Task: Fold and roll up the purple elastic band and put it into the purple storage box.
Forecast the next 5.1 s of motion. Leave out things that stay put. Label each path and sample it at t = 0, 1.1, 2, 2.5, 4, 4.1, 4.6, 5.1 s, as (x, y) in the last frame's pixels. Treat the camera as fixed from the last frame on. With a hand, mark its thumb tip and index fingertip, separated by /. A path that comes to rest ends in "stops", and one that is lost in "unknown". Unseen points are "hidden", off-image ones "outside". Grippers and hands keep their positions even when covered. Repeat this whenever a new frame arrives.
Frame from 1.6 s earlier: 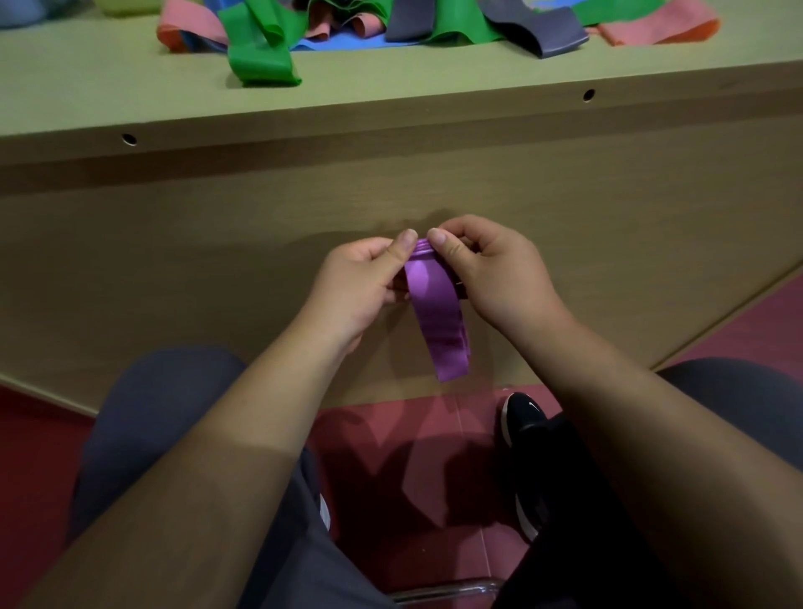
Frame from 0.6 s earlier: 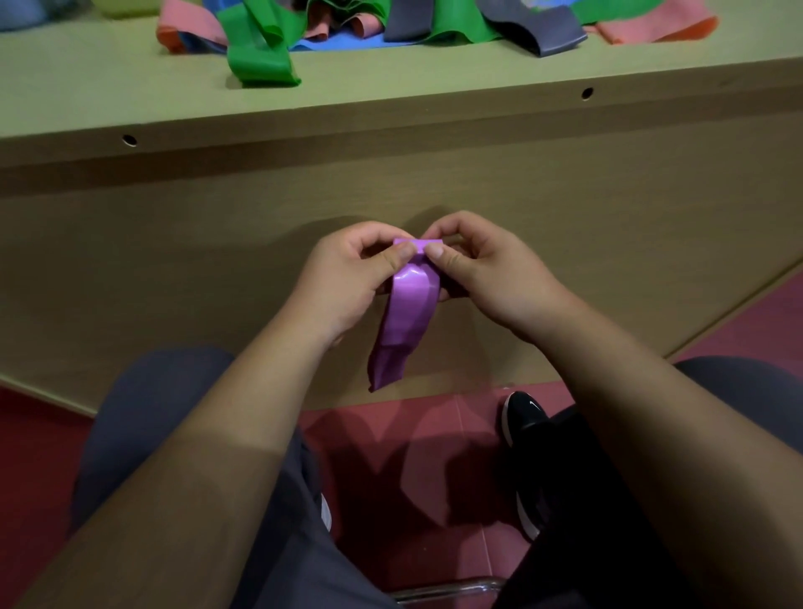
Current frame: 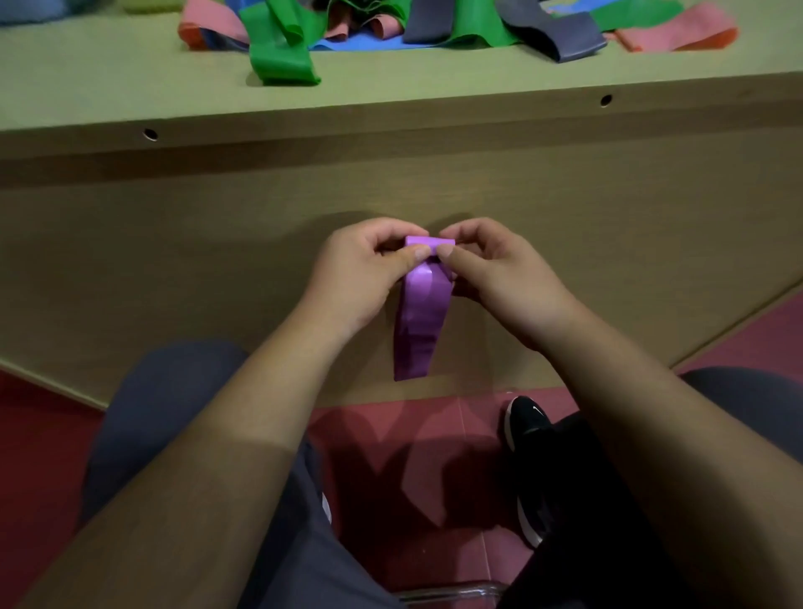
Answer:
purple elastic band: (424, 296) (434, 298) (443, 291) (441, 269) (445, 284) (441, 291) (432, 289) (432, 290)
left hand: (423, 251)/(425, 238) (420, 254)/(416, 244) (426, 279)/(419, 245) (471, 294)/(437, 249) (437, 269)/(442, 262) (433, 266)/(439, 257) (434, 240)/(428, 259) (434, 245)/(433, 251)
right hand: (440, 251)/(440, 248) (439, 254)/(438, 247) (448, 260)/(452, 237) (453, 250)/(468, 232) (456, 250)/(486, 240) (455, 254)/(479, 237) (458, 251)/(463, 238) (450, 249)/(463, 231)

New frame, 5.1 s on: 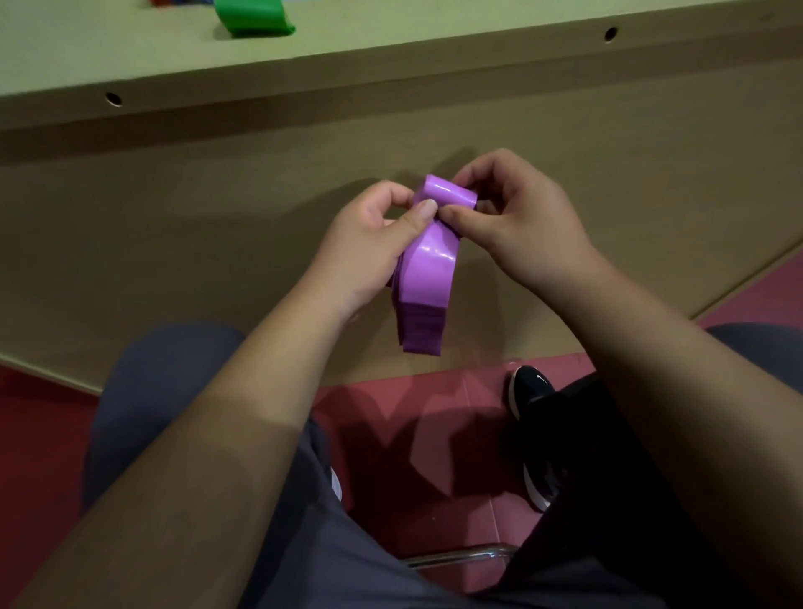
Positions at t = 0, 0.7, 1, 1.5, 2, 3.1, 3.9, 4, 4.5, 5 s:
purple elastic band: (429, 257) (432, 264) (428, 267) (445, 248) (441, 233) (438, 239) (436, 240) (436, 237) (437, 238) (433, 245)
left hand: (429, 209)/(428, 216) (435, 200)/(426, 225) (422, 200)/(425, 214) (428, 208)/(430, 190) (426, 206)/(433, 195) (418, 222)/(418, 202) (422, 226)/(415, 212) (422, 225)/(413, 211) (424, 225)/(425, 203) (428, 215)/(419, 203)
right hand: (445, 212)/(458, 193) (442, 233)/(462, 208) (444, 212)/(450, 201) (450, 213)/(448, 182) (453, 211)/(455, 173) (458, 199)/(459, 179) (452, 199)/(457, 177) (454, 200)/(460, 177) (455, 207)/(462, 178) (452, 231)/(455, 193)

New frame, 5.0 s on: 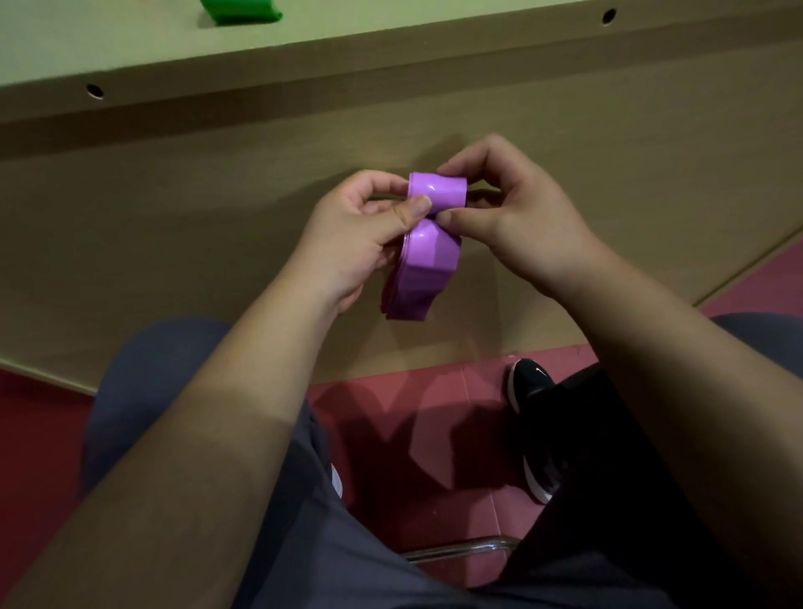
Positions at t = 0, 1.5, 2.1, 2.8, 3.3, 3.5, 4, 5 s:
purple elastic band: (429, 239) (435, 235) (438, 230) (430, 235) (431, 238) (430, 234) (441, 232) (446, 220)
left hand: (423, 208)/(414, 195) (426, 225)/(413, 174) (424, 231)/(417, 203) (423, 223)/(415, 166) (427, 229)/(428, 179) (426, 229)/(427, 181) (426, 219)/(421, 196) (421, 222)/(424, 224)
right hand: (448, 223)/(450, 184) (445, 193)/(435, 191) (447, 190)/(442, 184) (458, 166)/(448, 200) (467, 159)/(444, 198) (462, 159)/(441, 197) (457, 168)/(432, 197) (445, 176)/(451, 194)

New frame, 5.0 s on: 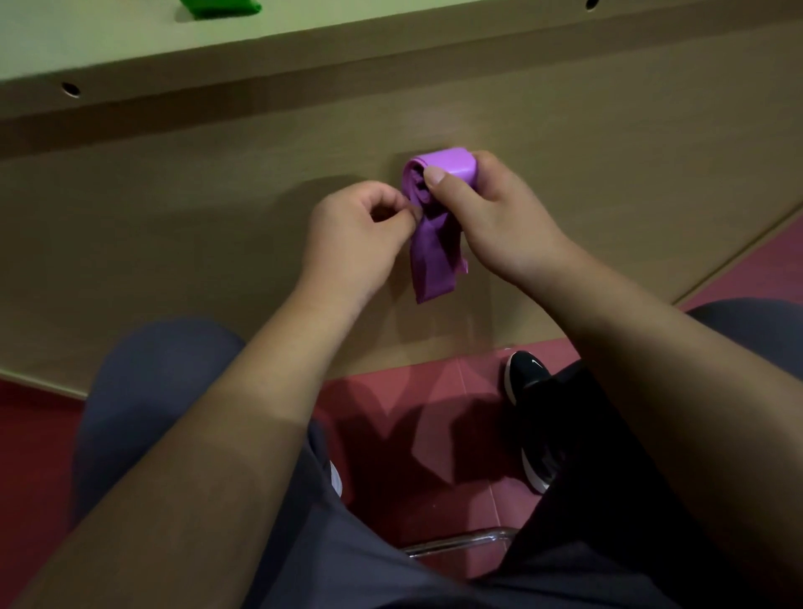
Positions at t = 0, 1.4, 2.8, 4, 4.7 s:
purple elastic band: (435, 213) (425, 235) (435, 229) stops
left hand: (411, 216)/(414, 218) (411, 221)/(392, 193) (432, 204)/(418, 178) (424, 223)/(415, 178) (428, 225)/(411, 179)
right hand: (433, 169)/(440, 187) (454, 162)/(432, 188) (442, 174)/(433, 192) (435, 179)/(431, 168) (450, 170)/(432, 168)

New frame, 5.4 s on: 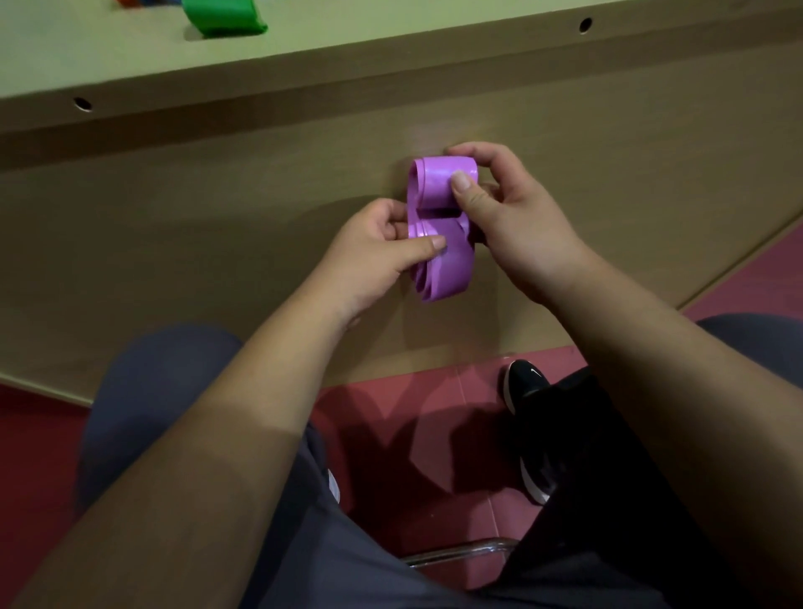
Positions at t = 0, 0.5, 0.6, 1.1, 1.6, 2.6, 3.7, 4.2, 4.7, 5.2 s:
purple elastic band: (442, 222) (439, 214) (439, 213) (429, 226) (419, 213) (443, 204) outside outside outside outside
left hand: (433, 249)/(423, 228) (427, 233)/(431, 217) (425, 231)/(427, 211) (421, 204)/(426, 213) (417, 223)/(413, 196) (442, 253)/(411, 181) outside outside outside outside
right hand: (456, 185)/(450, 166) (454, 192)/(450, 163) (452, 196)/(452, 164) (449, 225)/(446, 187) (447, 205)/(467, 183) (452, 229)/(475, 212) outside outside outside outside

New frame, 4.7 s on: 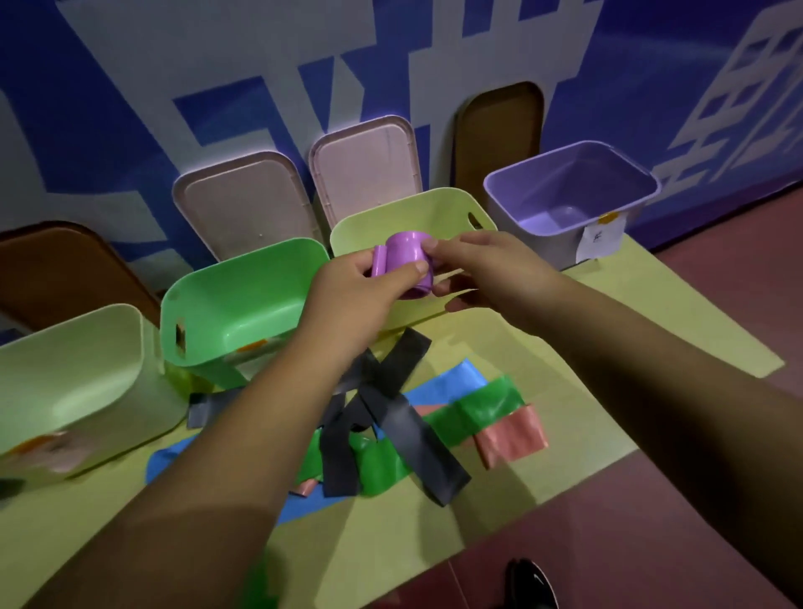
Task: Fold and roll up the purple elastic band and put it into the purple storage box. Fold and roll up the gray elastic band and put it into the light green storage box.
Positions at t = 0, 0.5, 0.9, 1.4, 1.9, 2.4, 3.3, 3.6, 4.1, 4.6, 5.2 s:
purple elastic band: (404, 257) (431, 201) (455, 192) (576, 147) (592, 185) (582, 204) (575, 206) (575, 206) hidden hidden hidden
gray elastic band: (339, 450) (339, 450) (339, 450) (339, 450) (339, 450) (339, 450) (339, 450) (339, 450) (264, 458) (284, 469) (274, 468)
left hand: (421, 261)/(414, 269) (444, 197)/(434, 218) (467, 183)/(452, 208) (589, 150)/(571, 163) (598, 190)/(588, 193) (595, 184)/(559, 204) (441, 255)/(455, 250) (278, 434)/(291, 433) (295, 525)/(289, 493) (301, 512)/(276, 471) (286, 505)/(266, 475)
right hand: (429, 245)/(428, 264) (493, 219)/(482, 220) (497, 233)/(486, 228) (650, 161)/(633, 156) (651, 186)/(639, 174) (648, 193)/(639, 180) (493, 227)/(477, 222) (329, 390)/(318, 391) (321, 486)/(306, 478) (331, 478)/(319, 465) (338, 499)/(325, 459)

